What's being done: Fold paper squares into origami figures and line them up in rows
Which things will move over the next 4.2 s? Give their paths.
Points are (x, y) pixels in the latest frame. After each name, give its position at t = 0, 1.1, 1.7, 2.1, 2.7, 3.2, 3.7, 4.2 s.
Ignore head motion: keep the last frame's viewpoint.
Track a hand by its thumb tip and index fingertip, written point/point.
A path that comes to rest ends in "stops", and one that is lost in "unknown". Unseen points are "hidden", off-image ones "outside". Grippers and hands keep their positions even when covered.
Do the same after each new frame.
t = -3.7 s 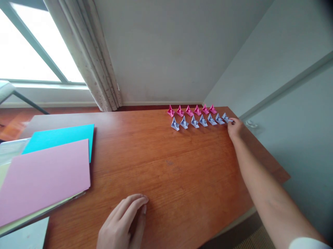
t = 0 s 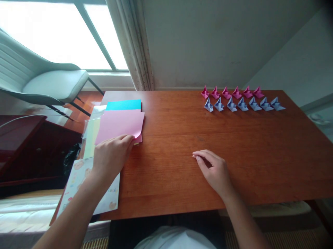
pink paper square: (121, 127) (176, 161) (180, 171) (179, 169) (179, 169) (180, 169) (185, 176) (189, 179)
left hand: (133, 141)/(131, 144) (161, 180)/(165, 180) (173, 198)/(182, 182) (197, 206)/(194, 180) (196, 204)/(192, 179) (196, 203)/(192, 179) (171, 171)/(162, 148) (171, 173)/(167, 175)
right hand: (198, 158)/(193, 158) (203, 182)/(197, 169) (197, 167)/(193, 160) (197, 164)/(191, 158) (196, 166)/(191, 157) (199, 166)/(198, 168) (208, 170)/(208, 172) (212, 170)/(211, 171)

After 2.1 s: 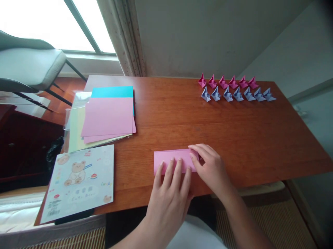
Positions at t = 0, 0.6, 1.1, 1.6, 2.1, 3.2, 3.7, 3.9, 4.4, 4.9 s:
pink paper square: (176, 159) (176, 159) (177, 159) (184, 166) (188, 169) (188, 168) (189, 171) stops
left hand: (193, 193)/(190, 169) (192, 191)/(189, 168) (193, 190)/(189, 168) (168, 161)/(158, 139) (168, 163)/(164, 165) (168, 164)/(164, 163) stops
right hand: (193, 153)/(187, 148) (192, 156)/(188, 147) (196, 155)/(194, 157) (206, 159)/(205, 160) (209, 158)/(209, 160) (208, 158)/(208, 160) (210, 158)/(211, 160) stops

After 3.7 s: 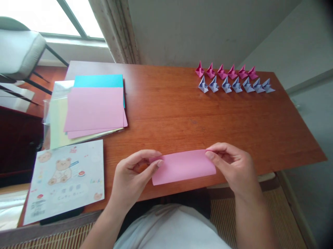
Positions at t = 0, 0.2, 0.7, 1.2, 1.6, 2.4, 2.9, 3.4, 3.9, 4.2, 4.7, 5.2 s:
pink paper square: (184, 167) (185, 167) (184, 167) (184, 167) (182, 167) (183, 167) (184, 168) (184, 167) (183, 167) (181, 164) (177, 149) (177, 145)
left hand: (162, 162)/(159, 158) (162, 162)/(161, 160) (162, 163)/(161, 159) (162, 162)/(160, 159) (161, 162)/(158, 158) (160, 162)/(159, 157) (160, 161)/(159, 157) (161, 161)/(160, 156) (159, 161)/(159, 154) (160, 158)/(159, 156) (160, 143)/(159, 146) (157, 138)/(158, 141)
right hand: (206, 153)/(207, 154) (207, 153)/(208, 153) (206, 154)/(207, 153) (207, 153)/(206, 154) (205, 155)/(206, 154) (207, 154)/(207, 155) (207, 154)/(207, 156) (208, 154)/(208, 156) (207, 154)/(208, 157) (204, 153)/(204, 153) (196, 139)/(196, 142) (192, 136)/(193, 140)

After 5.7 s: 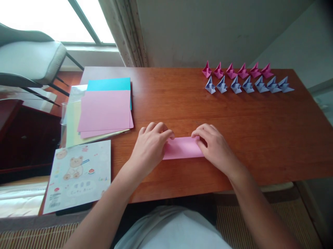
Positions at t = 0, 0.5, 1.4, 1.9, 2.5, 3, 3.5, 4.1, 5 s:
left hand: (163, 141)/(173, 141) (170, 146)/(172, 149) (187, 193)/(182, 152) (184, 198)/(182, 152) (183, 198)/(182, 151) (184, 197)/(182, 152) (187, 199)/(190, 154) (166, 204)/(162, 162) (190, 196)/(179, 160)
right hand: (198, 139)/(192, 140) (191, 142)/(187, 148) (193, 169)/(183, 152) (196, 170)/(184, 152) (221, 175)/(213, 156) (202, 175)/(191, 158) (202, 173)/(192, 156) (202, 172)/(191, 157) (206, 173)/(197, 159)

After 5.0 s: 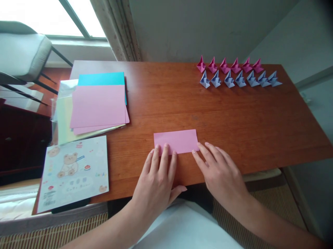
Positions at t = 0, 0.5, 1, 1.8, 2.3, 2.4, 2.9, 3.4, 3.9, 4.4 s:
pink paper square: (176, 142) (176, 142) (176, 142) (174, 141) (173, 143) (178, 145) (192, 175) (188, 170) stops
left hand: (187, 186)/(176, 153) (182, 188)/(174, 154) (172, 181)/(164, 155) (173, 169)/(178, 158) (174, 160)/(176, 154) (175, 161)/(178, 159) (179, 172)/(176, 182) (183, 166)/(181, 163) (182, 162)/(184, 167) (182, 162)/(183, 169)
right hand: (202, 164)/(193, 151) (203, 165)/(193, 151) (201, 159)/(194, 148) (194, 151)/(187, 148) (188, 164)/(181, 163) (188, 166)/(181, 164) (192, 159)/(191, 161) (189, 158)/(190, 156) (193, 157)/(191, 158) (192, 159)/(190, 161)

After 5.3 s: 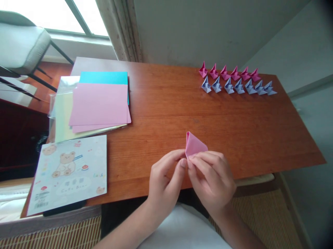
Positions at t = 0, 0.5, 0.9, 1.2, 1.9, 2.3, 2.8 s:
pink paper square: (195, 145) (193, 146) (193, 161) (193, 162) (192, 162) (193, 162) (187, 160)
left hand: (186, 162)/(192, 153) (183, 154)/(187, 154) (186, 154)/(188, 160) (191, 153)/(188, 157) (189, 152)/(186, 159) (189, 154)/(188, 160) (179, 156)/(182, 160)
right hand: (191, 162)/(188, 160) (192, 163)/(185, 160) (194, 155)/(195, 154) (196, 153)/(196, 157) (196, 152)/(196, 157) (196, 153)/(196, 158) (213, 155)/(211, 146)

